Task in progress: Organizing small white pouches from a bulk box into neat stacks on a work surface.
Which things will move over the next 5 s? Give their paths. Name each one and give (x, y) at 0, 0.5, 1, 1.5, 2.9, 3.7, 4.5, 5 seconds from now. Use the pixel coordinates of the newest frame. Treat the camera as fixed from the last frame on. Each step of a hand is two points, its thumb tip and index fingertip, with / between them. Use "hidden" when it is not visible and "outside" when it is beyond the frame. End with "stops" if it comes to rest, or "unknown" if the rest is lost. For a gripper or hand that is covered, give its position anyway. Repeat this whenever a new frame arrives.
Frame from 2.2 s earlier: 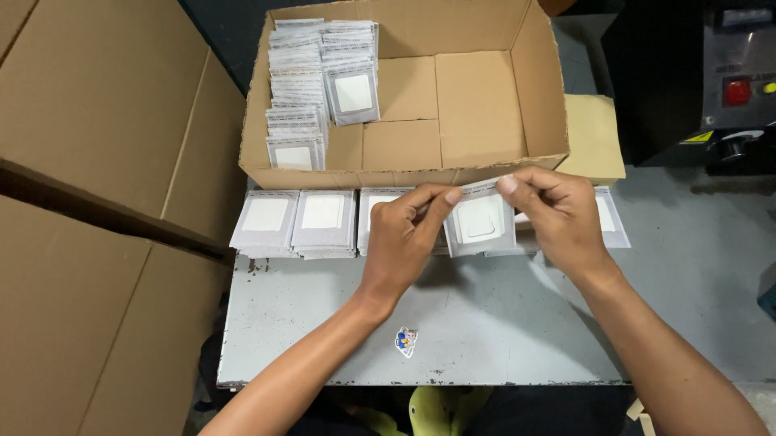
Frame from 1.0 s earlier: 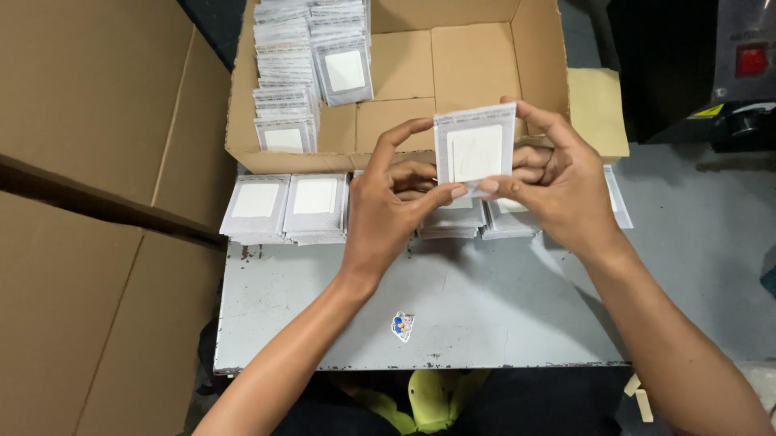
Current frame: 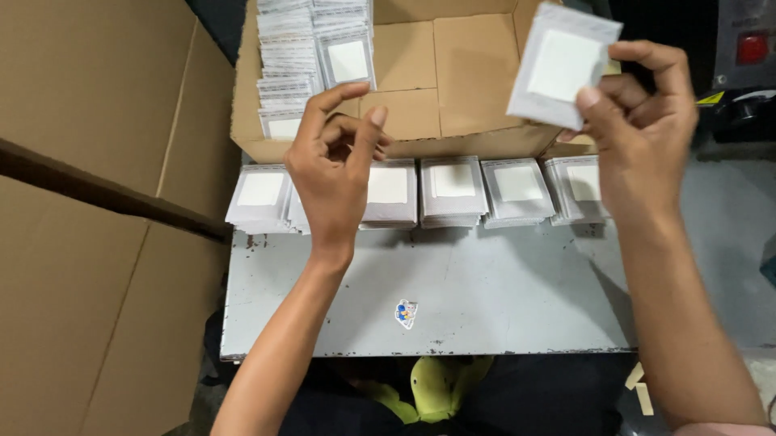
small white pouch: (563, 67) (561, 142) (520, 182) (521, 185) (507, 192) (516, 184) stops
left hand: (380, 110)/(365, 91) (437, 178)/(435, 157) (476, 205)/(465, 196) (478, 225)/(471, 187) (473, 225)/(473, 190) (484, 224)/(473, 192) (490, 228)/(477, 185) (494, 234)/(473, 150)
right hand: (581, 93)/(620, 55) (586, 154)/(580, 137) (540, 192)/(527, 175) (544, 224)/(526, 172) (510, 226)/(495, 183) (528, 227)/(515, 183) (526, 234)/(532, 178) (514, 244)/(524, 184)

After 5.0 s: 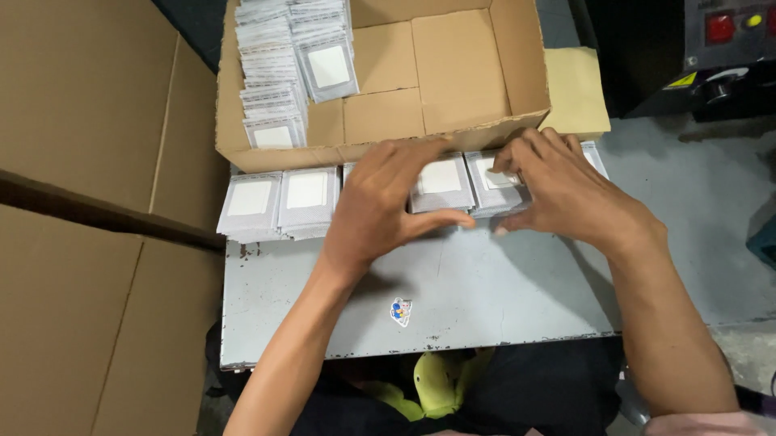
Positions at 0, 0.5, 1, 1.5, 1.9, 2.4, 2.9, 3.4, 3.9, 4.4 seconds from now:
small white pouch: (329, 67) (329, 67) (329, 67) (324, 72) (336, 70) (342, 44) (438, 162) (451, 182) (447, 184) (440, 182)
left hand: (473, 227)/(446, 146) (275, 117)/(261, 70) (277, 132)/(258, 83) (275, 132)/(259, 91) (279, 136)/(264, 97) (280, 116)/(258, 81) (399, 152)/(395, 152) (425, 154)/(429, 163) (417, 154)/(427, 166) (410, 151)/(421, 164)
right hand: (499, 236)/(504, 176) (478, 130)/(498, 133) (341, 48)/(346, 50) (322, 68)/(335, 61) (324, 79)/(353, 64) (330, 41)/(337, 26) (431, 137)/(442, 141) (460, 139)/(451, 151) (464, 136)/(456, 145) (463, 138)/(461, 145)

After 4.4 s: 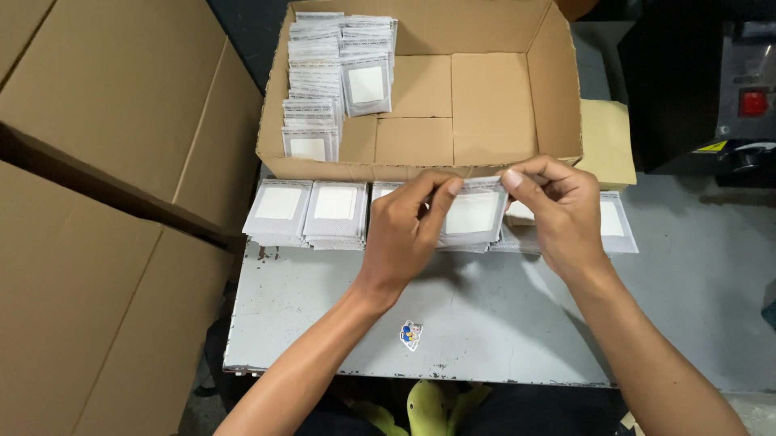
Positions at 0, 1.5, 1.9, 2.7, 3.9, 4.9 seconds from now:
small white pouch: (470, 211) (476, 154) (479, 158) (486, 201) (490, 197) (474, 163)
left hand: (455, 180)/(462, 193) (469, 195)/(453, 161) (452, 172)/(454, 174) (475, 198)/(454, 143) (476, 205)/(455, 144) (450, 173)/(443, 143)
right hand: (503, 173)/(499, 180) (483, 191)/(494, 151) (495, 177)/(491, 164) (484, 203)/(492, 200) (491, 181)/(510, 178) (497, 181)/(495, 168)

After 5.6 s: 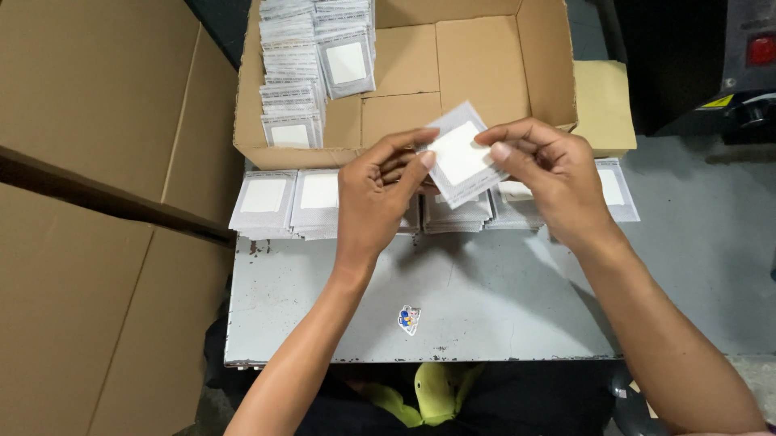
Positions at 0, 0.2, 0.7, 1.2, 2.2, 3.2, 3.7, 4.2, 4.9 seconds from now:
small white pouch: (462, 154) (468, 156) (509, 156) (473, 196) (468, 143) (542, 118) (533, 193) (523, 191) (520, 189)
left hand: (437, 155)/(434, 133) (430, 162)/(443, 145) (428, 152)/(425, 146) (451, 174)/(447, 182) (458, 183)/(439, 149) (465, 193)/(466, 176) (469, 204)/(471, 184) (474, 205)/(470, 184) (476, 207)/(473, 188)
right hand: (491, 151)/(484, 138) (517, 138)/(484, 133) (503, 156)/(512, 99) (476, 160)/(476, 163) (469, 178)/(471, 157) (567, 101)/(568, 106) (546, 182)/(567, 161) (549, 206)/(541, 181) (521, 236)/(502, 188)

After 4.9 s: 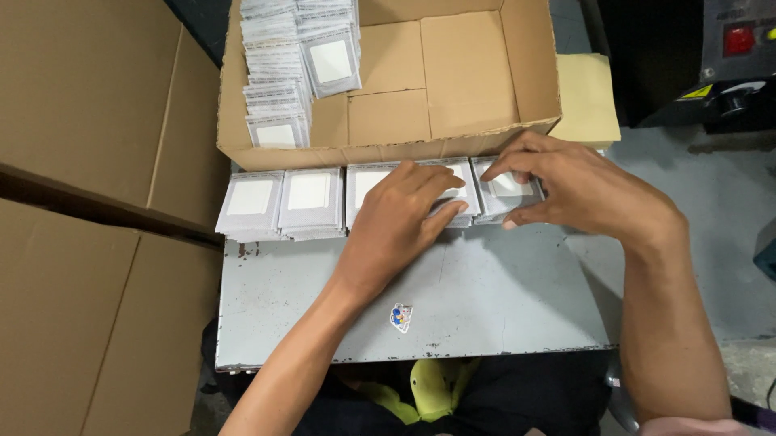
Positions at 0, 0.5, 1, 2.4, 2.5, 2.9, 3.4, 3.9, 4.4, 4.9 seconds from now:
small white pouch: (330, 62) (330, 62) (330, 62) (344, 42) (363, 61) (431, 177) (453, 185) (459, 171) (433, 145) (438, 136)
left hand: (461, 205)/(458, 186) (334, 127)/(338, 102) (302, 138)/(285, 114) (288, 135)/(295, 107) (283, 130)/(293, 102) (405, 161)/(393, 159) (438, 174)/(425, 170) (455, 183)/(428, 186) (421, 156)/(402, 168) (433, 167)/(400, 135)
right hand: (508, 232)/(488, 185) (503, 137)/(510, 130) (427, 115)/(428, 103) (338, 47)/(348, 28) (360, 71)/(370, 54) (429, 176)/(438, 153) (456, 164)/(463, 163) (498, 123)/(479, 148) (458, 156)/(461, 154) (457, 166)/(472, 131)

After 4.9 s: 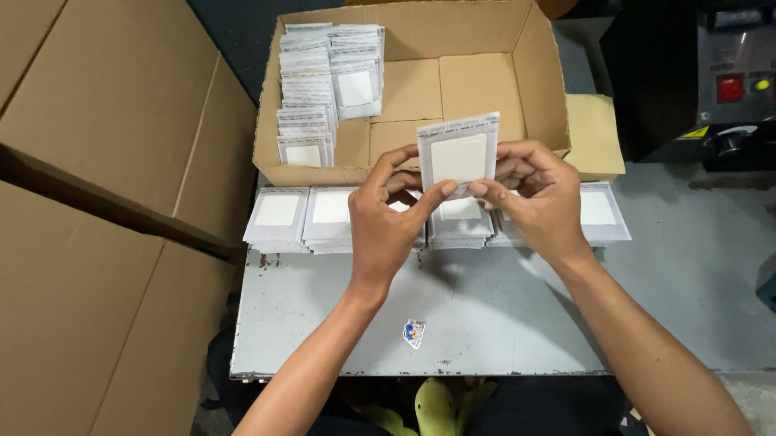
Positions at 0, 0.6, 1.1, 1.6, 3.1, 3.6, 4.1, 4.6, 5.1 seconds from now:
small white pouch: (458, 157) (459, 160) (461, 157) (470, 169) (468, 211) (458, 202) (476, 169) (469, 161) (481, 163)
left hand: (457, 183)/(427, 153) (459, 194)/(421, 140) (464, 194)/(426, 139) (458, 185)/(445, 163) (458, 188)/(464, 200) (437, 175)/(451, 190) (467, 205)/(453, 165) (451, 186)/(440, 168) (462, 192)/(454, 192)
right hand: (476, 185)/(491, 154) (474, 186)/(506, 122) (473, 186)/(500, 124) (490, 169)/(509, 125) (467, 190)/(491, 135) (484, 174)/(503, 124) (498, 158)/(529, 112) (471, 186)/(500, 116) (479, 174)/(489, 156)

